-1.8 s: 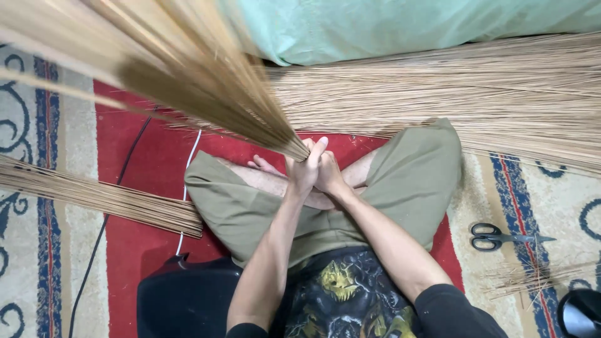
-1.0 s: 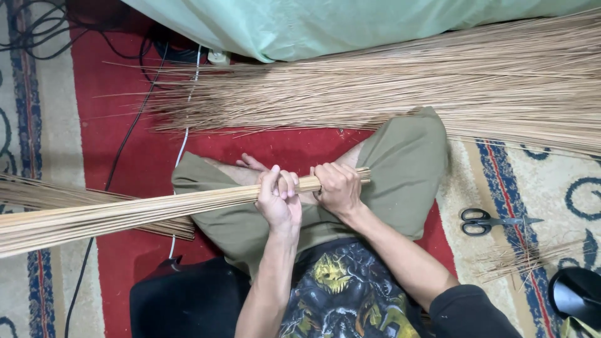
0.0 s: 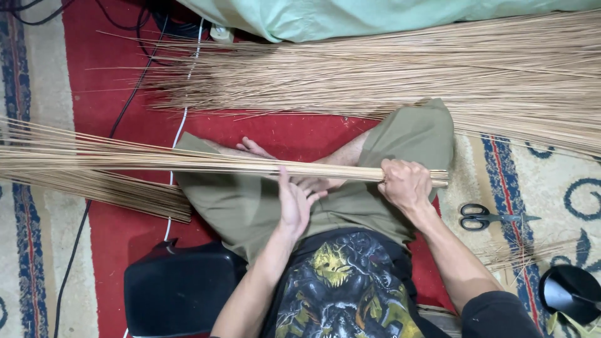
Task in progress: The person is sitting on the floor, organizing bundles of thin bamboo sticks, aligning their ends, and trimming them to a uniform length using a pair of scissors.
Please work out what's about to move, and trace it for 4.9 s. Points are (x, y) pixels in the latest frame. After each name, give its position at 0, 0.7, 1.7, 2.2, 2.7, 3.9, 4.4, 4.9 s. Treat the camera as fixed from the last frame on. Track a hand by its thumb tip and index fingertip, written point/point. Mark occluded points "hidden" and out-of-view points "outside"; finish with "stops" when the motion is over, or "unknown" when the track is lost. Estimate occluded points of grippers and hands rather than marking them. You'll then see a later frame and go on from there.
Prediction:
bundle of thin bamboo sticks: (207, 162) (229, 181) (227, 182) (225, 182) (227, 183) (248, 190) (260, 185) (264, 185)
left hand: (276, 169)/(309, 171) (359, 191)/(360, 188) (285, 178)/(284, 185) (283, 177)/(284, 183) (288, 176)/(286, 183) (311, 198)/(308, 187) (380, 195)/(377, 198) (380, 193)/(377, 196)
right hand: (381, 171)/(391, 176) (402, 201)/(409, 203) (339, 203)/(334, 177) (317, 184)/(321, 185) (333, 151)/(330, 138) (405, 200)/(409, 195) (402, 214)/(413, 187) (448, 198)/(448, 194)

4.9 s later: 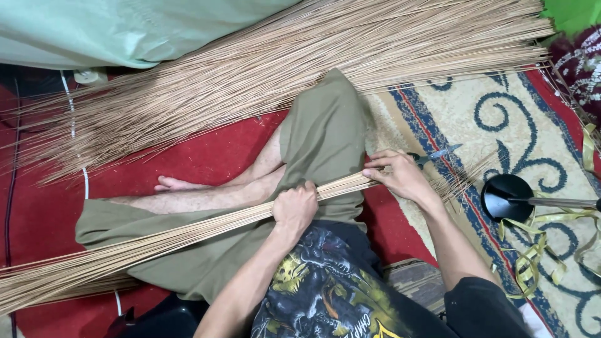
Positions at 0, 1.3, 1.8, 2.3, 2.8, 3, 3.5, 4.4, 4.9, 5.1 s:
right hand: (366, 174)/(366, 168) (360, 197)/(357, 176) (364, 166)/(368, 164) (354, 173)/(357, 164) (360, 161)/(361, 167) (372, 148)/(369, 155) (366, 165)/(369, 162) (345, 165)/(343, 171) (340, 165)/(344, 170) (380, 140)/(386, 161)

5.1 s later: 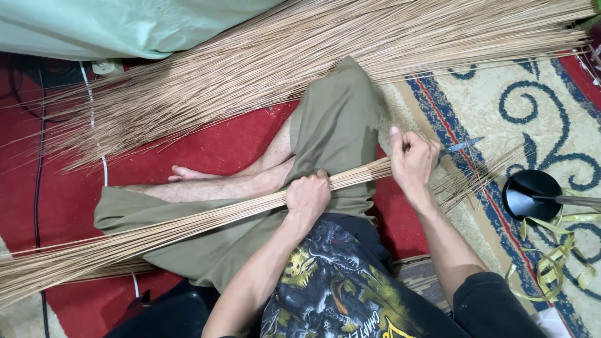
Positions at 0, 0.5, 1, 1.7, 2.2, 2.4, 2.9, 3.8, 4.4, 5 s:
right hand: (393, 131)/(399, 153) (342, 171)/(346, 173) (394, 132)/(398, 153) (334, 188)/(335, 184) (407, 136)/(406, 151) (379, 169)/(386, 150) (366, 165)/(365, 167) (374, 157)/(376, 158) (424, 142)/(427, 134) (370, 159)/(376, 164)

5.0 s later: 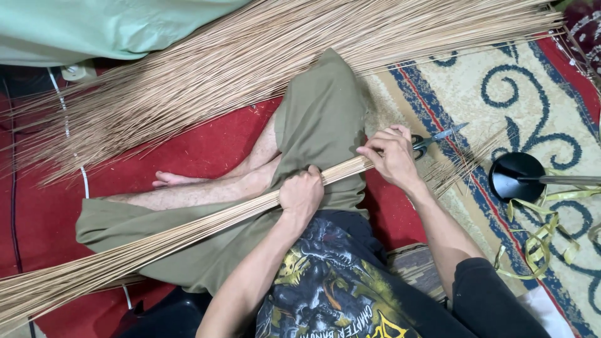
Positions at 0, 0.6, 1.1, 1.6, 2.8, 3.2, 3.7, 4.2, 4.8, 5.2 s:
bundle of thin bamboo sticks: (193, 231) (198, 230) (275, 201) (309, 192) (292, 186) (289, 187) (290, 186) (265, 194) (251, 194) (249, 196)
yellow-gold ribbon strip: hidden hidden hidden (531, 216) (459, 143) (472, 172) (459, 179) (378, 173) (371, 158) (371, 159)
left hand: (309, 177)/(310, 179) (311, 175)/(310, 179) (366, 175)/(362, 178) (374, 179)/(366, 182) (356, 169)/(348, 165) (360, 165)/(352, 162) (365, 163)/(357, 159) (361, 160)/(353, 150) (349, 158)/(350, 144) (370, 166)/(368, 135)
right hand: (356, 150)/(363, 155) (429, 135)/(427, 139) (482, 173)/(479, 181) (493, 199)/(490, 202) (483, 127)/(473, 125) (523, 132)/(512, 136) (490, 125)/(478, 125) (369, 146)/(368, 136) (375, 125)/(366, 142) (367, 131)/(368, 143)

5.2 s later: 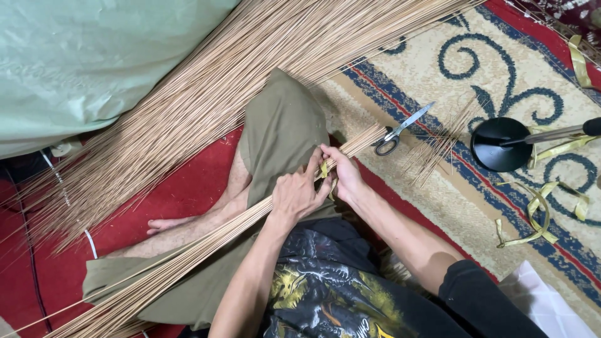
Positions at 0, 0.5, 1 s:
bundle of thin bamboo sticks: (216, 238) (204, 249) (202, 250)
yellow-gold ribbon strip: (326, 174) (339, 193) (358, 183)
left hand: (327, 180)/(320, 150) (327, 175)/(334, 152) (325, 172)/(330, 150)
right hand: (321, 146)/(325, 157) (357, 132)/(327, 157) (348, 178)/(346, 184)

